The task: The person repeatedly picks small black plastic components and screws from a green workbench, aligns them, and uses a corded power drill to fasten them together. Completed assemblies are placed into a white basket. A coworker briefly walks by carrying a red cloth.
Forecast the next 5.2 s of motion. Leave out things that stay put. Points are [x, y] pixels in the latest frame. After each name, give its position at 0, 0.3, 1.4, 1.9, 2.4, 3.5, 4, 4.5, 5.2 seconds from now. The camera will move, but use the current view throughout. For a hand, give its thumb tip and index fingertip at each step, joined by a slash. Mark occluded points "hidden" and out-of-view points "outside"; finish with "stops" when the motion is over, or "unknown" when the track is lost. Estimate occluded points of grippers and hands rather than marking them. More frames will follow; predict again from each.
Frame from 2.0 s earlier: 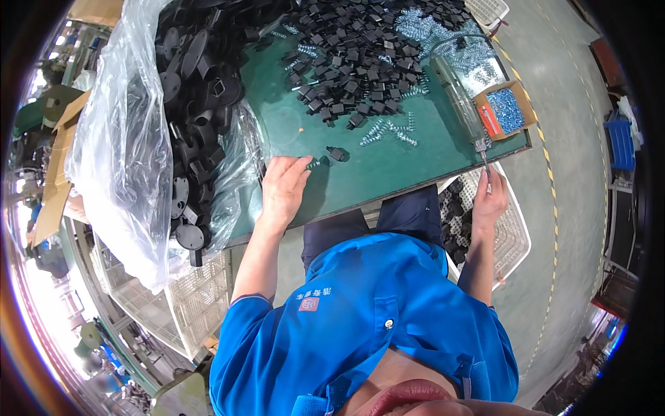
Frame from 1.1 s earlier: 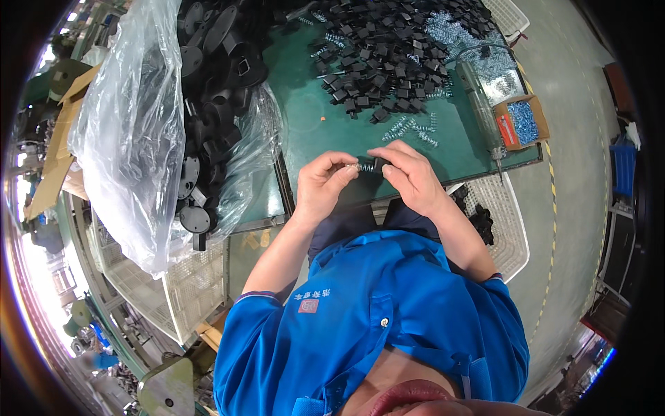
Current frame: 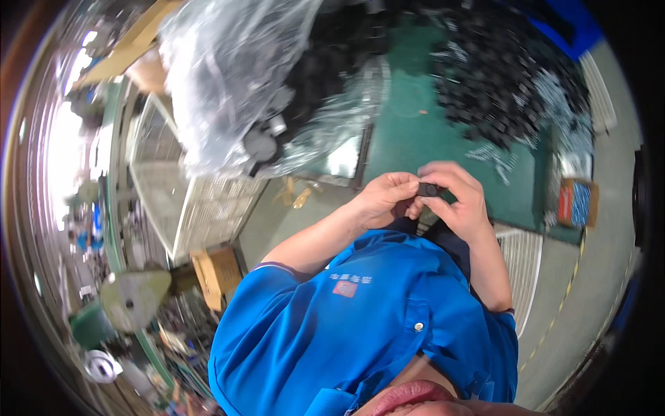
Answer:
green corded power drill: [547, 182] [547, 182] [547, 182] [547, 182] [547, 182] [547, 182] [547, 182] [547, 182] [553, 169]
small metal coil spring: [417, 188] [399, 186] [471, 202] [479, 190] [498, 183] hidden hidden hidden hidden
small black plastic block: [427, 189] [418, 184] [485, 204] [492, 195] [507, 195] [499, 203] [504, 197] [475, 180] [458, 176]
black oval plastic housing: [261, 146] [261, 148] [426, 132] [442, 170] [463, 214] [487, 211] [480, 214] [447, 170] [447, 172]
left hand: [412, 183]/[416, 191] [289, 158]/[272, 144] [400, 135]/[397, 123] [451, 185]/[464, 153] [459, 170]/[473, 179] [481, 200]/[487, 177] [487, 195]/[496, 178] [465, 194]/[473, 174] [454, 189]/[466, 169]
right hand: [424, 198]/[426, 181] [408, 191]/[409, 175] [478, 208]/[483, 195] [482, 198]/[492, 187] [495, 194]/[513, 185] [497, 218]/[510, 204] [500, 200]/[508, 182] [478, 189]/[485, 194] [549, 195]/[564, 188]

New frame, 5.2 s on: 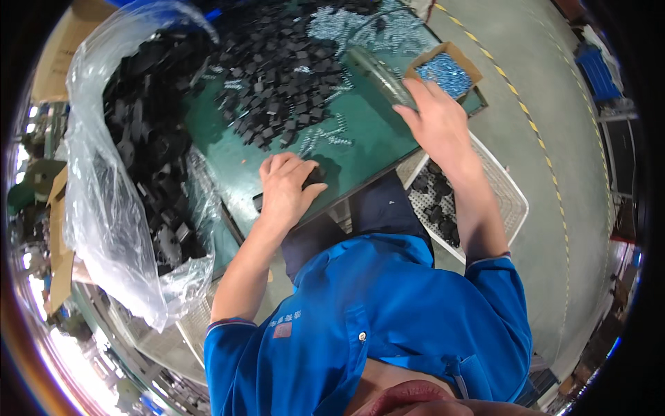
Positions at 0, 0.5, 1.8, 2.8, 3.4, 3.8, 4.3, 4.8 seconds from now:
green corded power drill: [390, 83] [382, 69] [359, 120] [331, 148] [372, 76] [393, 97] stops
small black plastic block: [316, 175] [323, 172] [334, 172] [336, 170] [340, 169] [361, 169] hidden hidden
black oval plastic housing: [291, 189] [295, 187] [301, 188] [302, 188] [325, 207] [352, 213] [443, 221] [448, 212]
left hand: [321, 188]/[314, 165] [326, 187]/[319, 165] [331, 187]/[325, 166] [336, 183]/[327, 168] [321, 173]/[342, 172] [332, 164]/[363, 168] [401, 193]/[411, 195] [334, 163]/[331, 157]
right hand: [404, 109]/[413, 87] [380, 84]/[394, 62] [335, 140]/[346, 71] [294, 198]/[297, 135] [373, 105]/[384, 63] [366, 160]/[356, 135] [437, 195]/[426, 184] [456, 86]/[457, 78]

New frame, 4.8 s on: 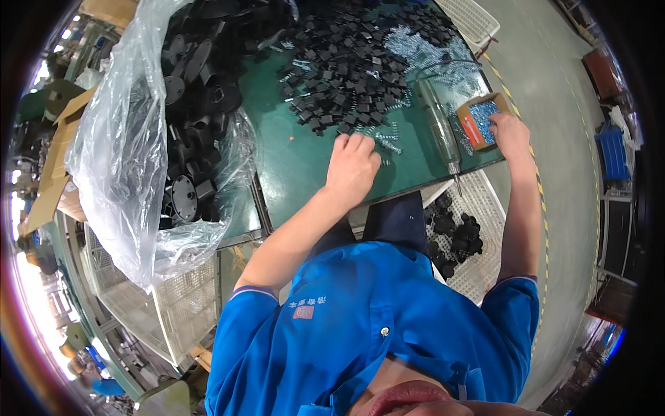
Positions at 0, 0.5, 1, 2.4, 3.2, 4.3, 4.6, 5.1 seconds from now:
small metal coil spring: hidden [338, 99] [344, 120] [386, 201] [340, 188] [382, 173] [363, 177] [336, 183]
small black plastic block: hidden hidden hidden hidden [389, 79] [397, 169] [376, 174] [344, 173]
left hand: [372, 167]/[373, 161] [331, 105]/[327, 96] [337, 126]/[338, 118] [374, 196]/[381, 191] [334, 194]/[332, 183] [380, 171]/[385, 170] [364, 179]/[369, 192] [227, 85]/[226, 66]
right hand: [491, 130]/[493, 123] [491, 111]/[497, 112] [496, 115]/[503, 116] [474, 194]/[470, 188] [394, 87]/[397, 81] [396, 179]/[396, 160] [373, 183]/[372, 165] [344, 180]/[336, 169]

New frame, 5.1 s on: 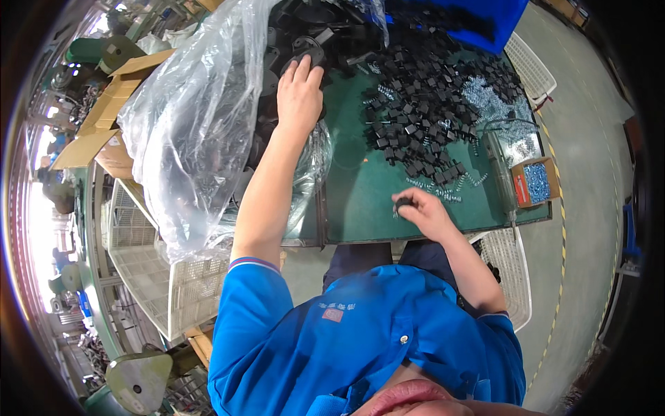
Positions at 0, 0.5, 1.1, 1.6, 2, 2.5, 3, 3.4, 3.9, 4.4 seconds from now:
green corded power drill: [500, 172] [500, 172] [500, 172] [500, 172] [500, 172] [500, 172] [500, 172] [498, 168] [539, 170] [527, 197]
small metal coil spring: [395, 211] [415, 177] [447, 204] hidden hidden hidden hidden hidden hidden hidden
small black plastic block: [404, 203] [426, 172] [458, 203] [455, 210] [446, 208] [454, 217] [440, 204] [434, 206] [436, 208] [443, 209]
black oval plastic housing: hidden [338, 166] [384, 192] [430, 241] [423, 235] [428, 238] [412, 203] [409, 205] stops
black oval plastic housing: hidden [358, 201] [343, 152] stops
left hand: [316, 90]/[320, 72] [346, 234]/[348, 221] [389, 199]/[387, 172] [427, 207]/[440, 200] [426, 217]/[432, 197] [436, 222]/[442, 205] [430, 214]/[434, 195] [428, 218]/[434, 199] [429, 219]/[436, 200] [433, 221]/[438, 203]
right hand: [403, 210]/[397, 198] [422, 177]/[419, 168] [450, 208]/[454, 195] [446, 212]/[457, 199] [448, 221]/[456, 203] [445, 223]/[457, 205] [445, 215]/[454, 208] [487, 181]/[503, 163] [527, 176]/[531, 158] [510, 201]/[524, 155]

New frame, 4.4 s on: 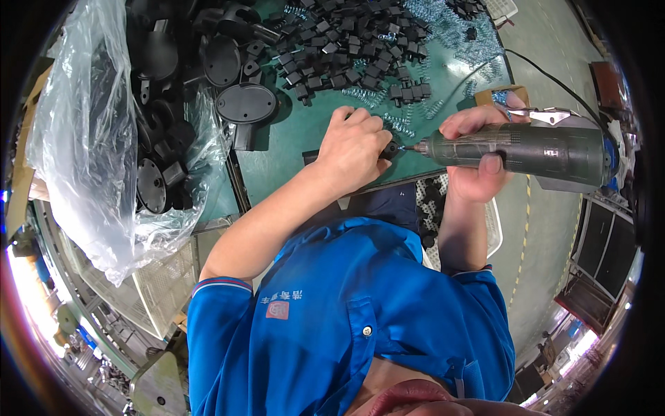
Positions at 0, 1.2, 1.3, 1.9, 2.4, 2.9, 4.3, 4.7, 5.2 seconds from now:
green corded power drill: [514, 152] [488, 150] [485, 146] [454, 91] [467, 102] stops
small black plastic block: [391, 150] [392, 151] [390, 150] [432, 171] hidden hidden hidden hidden hidden
black oval plastic housing: [350, 154] [350, 155] [349, 154] [403, 203] [465, 229] [465, 229] hidden hidden hidden
small metal coil spring: hidden hidden hidden hidden hidden hidden [458, 160] [348, 155] [361, 149]
left hand: [379, 165]/[384, 143] [384, 164]/[381, 149] [384, 164]/[382, 147] [412, 154]/[430, 176] [451, 219]/[450, 207] [374, 104]/[369, 101] [449, 164]/[450, 153] [346, 162]/[345, 151] [344, 151]/[349, 146]
right hand: [493, 160]/[507, 89] [407, 166]/[438, 105] [405, 160]/[435, 97] [442, 111]/[464, 88] [490, 112]/[493, 105] [504, 98]/[507, 89] [472, 172]/[479, 172] [395, 93]/[400, 89] [396, 151]/[400, 128]

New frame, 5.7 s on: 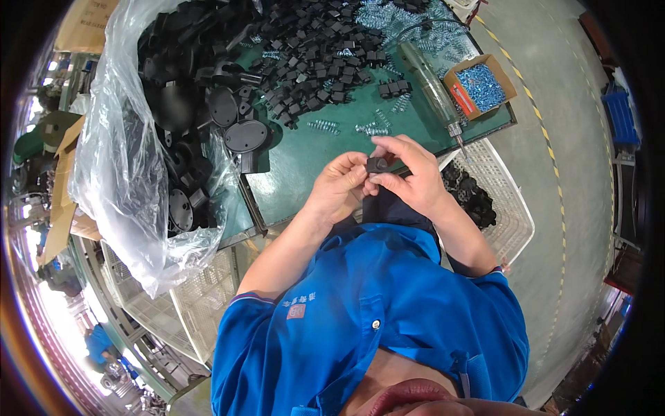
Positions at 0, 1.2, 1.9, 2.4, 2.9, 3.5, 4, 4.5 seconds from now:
green corded power drill: [432, 88] [432, 88] [432, 88] [432, 88] [432, 88] [432, 88] [446, 56] [434, 116]
black oval plastic housing: [246, 136] [267, 167] [333, 186] [353, 191] [336, 178] [319, 170] stops
small metal coil spring: [368, 173] [350, 170] [360, 140] hidden hidden hidden hidden hidden
small black plastic block: [377, 165] [360, 158] [380, 137] [367, 151] [358, 158] [354, 162] [356, 160] [361, 161]
left hand: [359, 167]/[366, 161] [275, 191]/[261, 178] [320, 153]/[334, 142] [340, 165]/[351, 146] [343, 170]/[348, 151] [351, 176]/[352, 152] [351, 175]/[352, 151] [357, 176]/[358, 151]
right hand: [377, 179]/[375, 145] [356, 165]/[352, 153] [371, 145]/[374, 125] [364, 162]/[369, 139] [354, 169]/[360, 149] [400, 117]/[420, 103] [438, 94]/[449, 75] [387, 144]/[421, 70]

